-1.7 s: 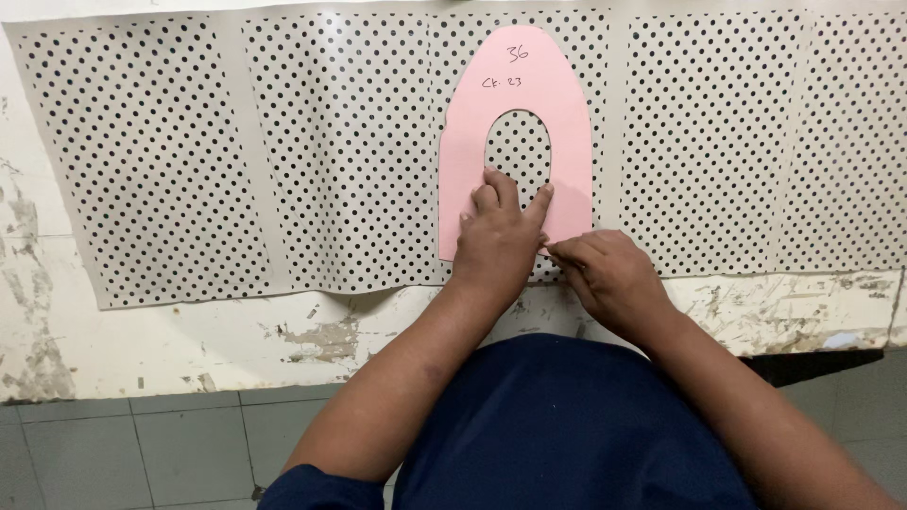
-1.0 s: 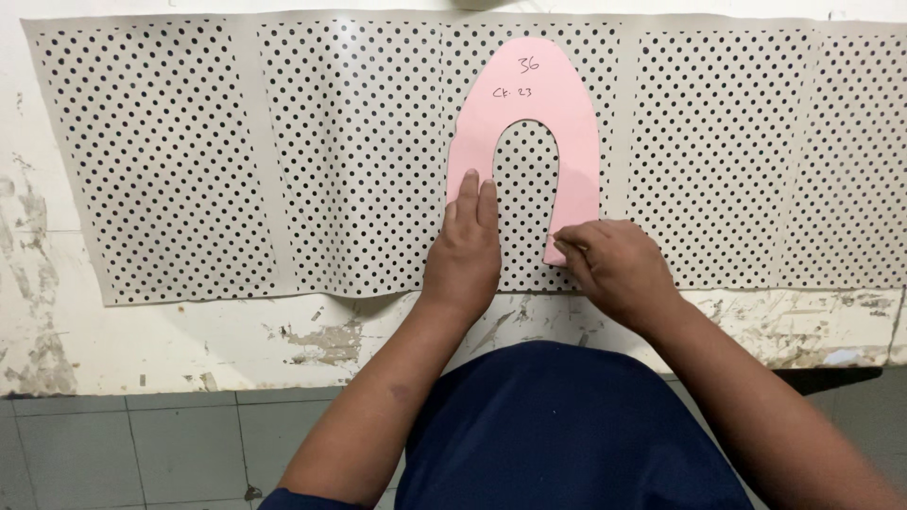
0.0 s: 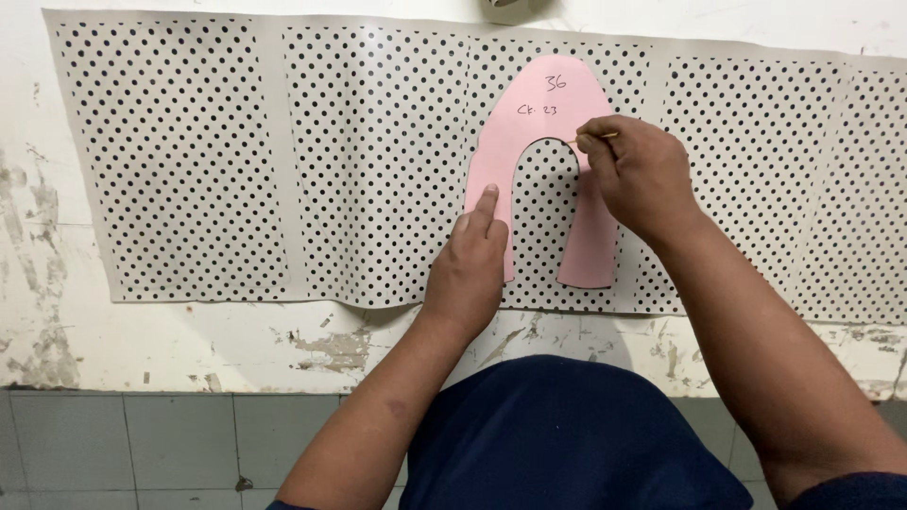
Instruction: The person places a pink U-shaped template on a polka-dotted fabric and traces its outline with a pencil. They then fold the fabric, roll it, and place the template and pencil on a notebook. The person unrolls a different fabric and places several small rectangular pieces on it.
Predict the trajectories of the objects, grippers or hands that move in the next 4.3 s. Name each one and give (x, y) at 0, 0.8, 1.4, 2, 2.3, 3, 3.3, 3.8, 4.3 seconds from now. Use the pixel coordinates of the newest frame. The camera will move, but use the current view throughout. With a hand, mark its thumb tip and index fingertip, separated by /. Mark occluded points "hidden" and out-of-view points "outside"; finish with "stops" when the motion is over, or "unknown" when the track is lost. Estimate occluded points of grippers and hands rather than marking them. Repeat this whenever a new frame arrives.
thin yellow pencil: (595, 137) (526, 198) (533, 288) (528, 291) (530, 292) (499, 294) (591, 208) (615, 118) (640, 170)
left hand: (487, 251)/(493, 240) (491, 241)/(494, 236) (496, 245)/(491, 224) (494, 244)/(493, 212) (496, 247)/(493, 214) (499, 247)/(493, 214) (484, 233)/(509, 169) (483, 212)/(515, 152) (499, 250)/(494, 195)
right hand: (583, 139)/(585, 135) (522, 203)/(524, 197) (533, 300)/(526, 281) (527, 306)/(522, 287) (525, 305)/(522, 286) (504, 312)/(494, 297) (575, 209)/(572, 203) (616, 110)/(608, 118) (616, 173)/(614, 175)

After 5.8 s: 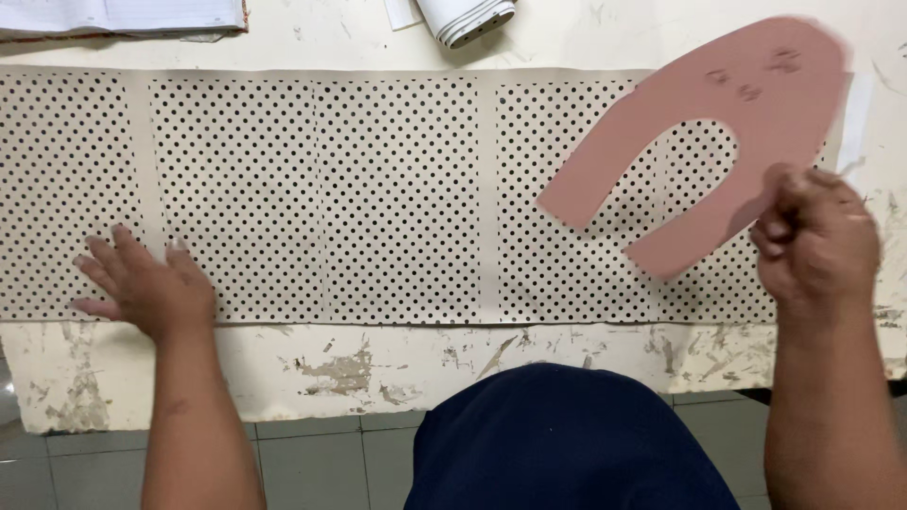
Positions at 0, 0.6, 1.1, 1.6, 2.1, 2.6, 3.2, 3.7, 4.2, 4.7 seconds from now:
pink U-shaped template: (730, 102) (643, 227) (570, 268) (566, 266) (567, 261) (563, 262) (564, 268) stops
thin yellow pencil: (848, 217) (778, 208) (660, 245) (652, 243) (655, 245) (651, 248) (650, 245) (646, 230) stops
left hand: (175, 245)/(112, 224) (468, 272)/(467, 249) (513, 271)/(503, 217) (520, 281)/(504, 216) (520, 273)/(505, 213) (516, 278)/(502, 216) (509, 277)/(498, 220) stops
right hand: (789, 186)/(794, 180) (722, 211)/(749, 190) (629, 247)/(646, 231) (628, 249)/(642, 222) (627, 247)/(640, 214) (623, 252)/(635, 220) (625, 253)/(632, 225) (629, 253)/(640, 211) stops

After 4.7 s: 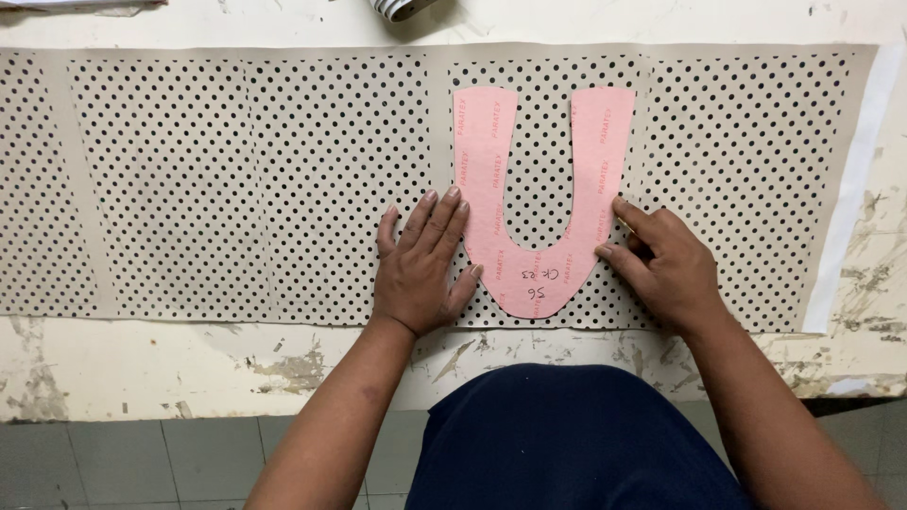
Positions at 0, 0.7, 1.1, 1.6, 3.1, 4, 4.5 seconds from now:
thin yellow pencil: (626, 227) hidden hidden hidden (568, 277) (566, 272) (560, 276)
left hand: (474, 268)/(461, 205) (487, 276)/(464, 213) (488, 275)/(465, 213) (488, 275)/(472, 217) (500, 292)/(473, 217) stops
right hand: (602, 253)/(619, 206) (603, 252)/(618, 206) (603, 249)/(618, 203) (599, 248)/(618, 196) (562, 271)/(543, 257) (548, 280)/(546, 249) (549, 278)/(542, 257)

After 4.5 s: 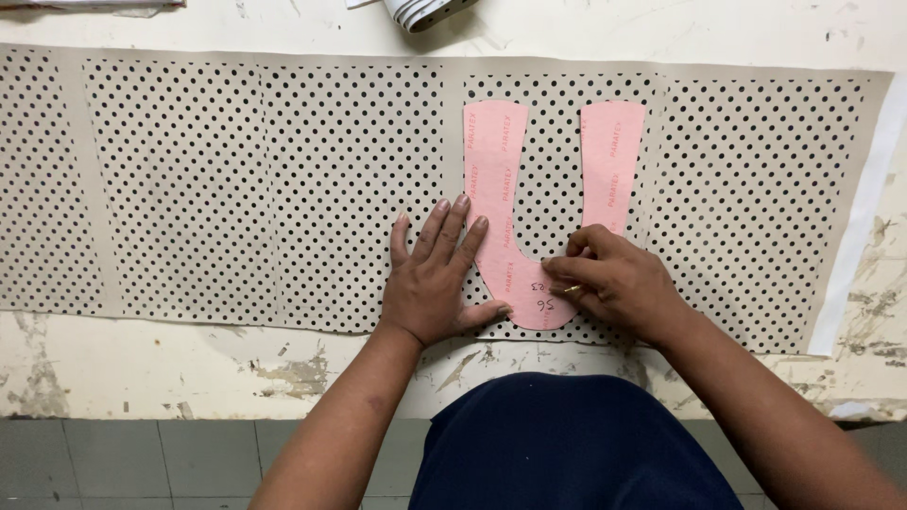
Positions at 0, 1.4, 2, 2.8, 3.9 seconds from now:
thin yellow pencil: (567, 289) (563, 166) (562, 165) (664, 134) (652, 134)
right hand: (555, 290)/(550, 269) (558, 165)/(553, 128) (559, 165)/(552, 124) (617, 149)/(647, 120) (614, 149)/(642, 109)

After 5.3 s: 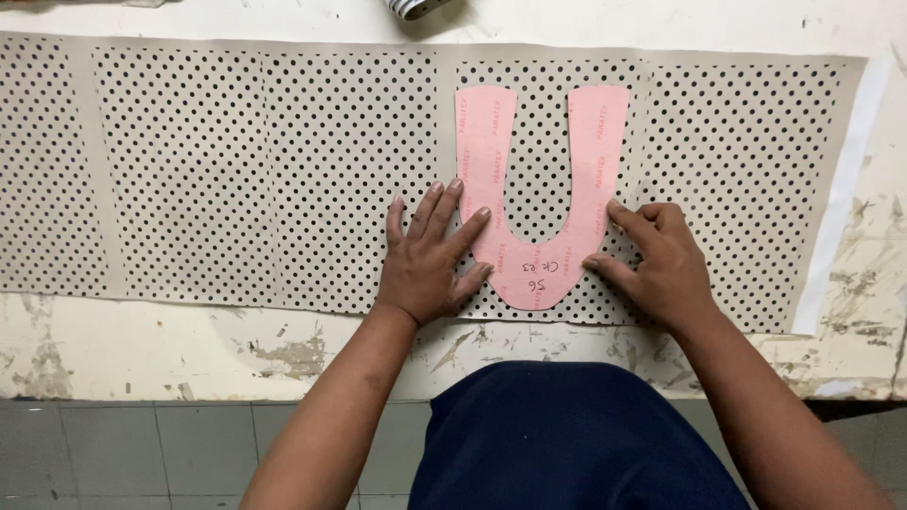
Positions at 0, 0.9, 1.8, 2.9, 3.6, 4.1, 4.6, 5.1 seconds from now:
pink U-shaped template: (536, 258) (494, 201) (560, 251) (549, 253) (541, 254) (539, 255) (535, 257) (532, 258)
thin yellow pencil: hidden (525, 210) (464, 89) (490, 67) (544, 77) (538, 86) (533, 209) (548, 241)
left hand: (487, 266)/(485, 213) (539, 277)/(529, 240) (516, 215)/(506, 179) (496, 203)/(489, 125) (490, 262)/(492, 134) (492, 269)/(491, 134) (504, 266)/(493, 137) (511, 261)/(491, 133)
right hand: (590, 266)/(614, 208) (513, 224)/(511, 213) (452, 93)/(459, 94) (476, 72)/(480, 66) (534, 82)/(539, 79) (532, 96)/(535, 89) (528, 217)/(524, 208) (553, 249)/(551, 240)

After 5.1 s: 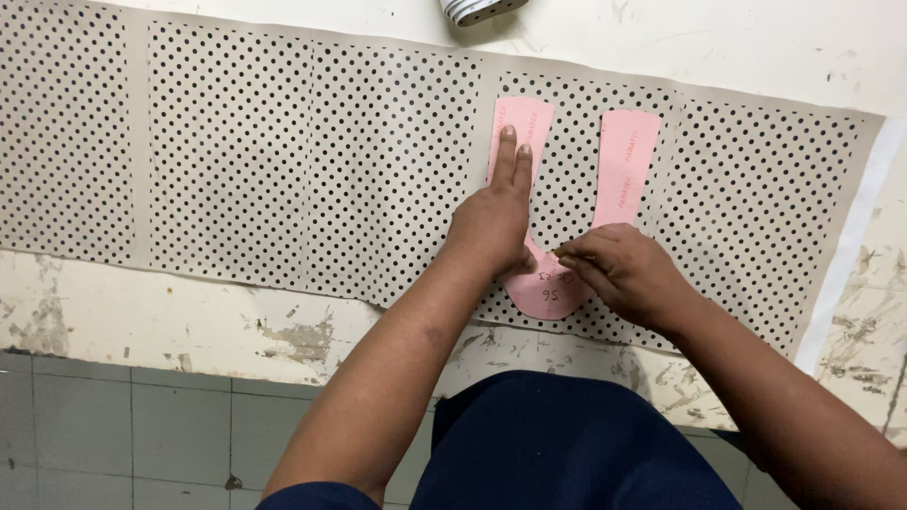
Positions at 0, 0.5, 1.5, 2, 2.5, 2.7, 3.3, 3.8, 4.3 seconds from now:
pink U-shaped template: (546, 269) (552, 269) (579, 271) (579, 270) (578, 271) (575, 269) (560, 267) (556, 265) (540, 298)
thin yellow pencil: (564, 255) (608, 216) (628, 105) (667, 108) (692, 117) (682, 131) (627, 279) (538, 321) (495, 222)
left hand: (524, 270)/(520, 144) (516, 267)/(516, 153) (538, 234)/(605, 171) (530, 237)/(604, 170) (533, 234)/(602, 172) (537, 226)/(603, 169) (533, 206)/(590, 154) (511, 252)/(522, 174) (508, 175)/(518, 163)
right hand: (568, 263)/(566, 254) (600, 221)/(606, 221) (614, 109)/(617, 107) (652, 114)/(656, 106) (676, 117)/(680, 115) (671, 134)/(674, 133) (618, 285)/(620, 279) (536, 330)/(533, 319) (496, 235)/(492, 225)

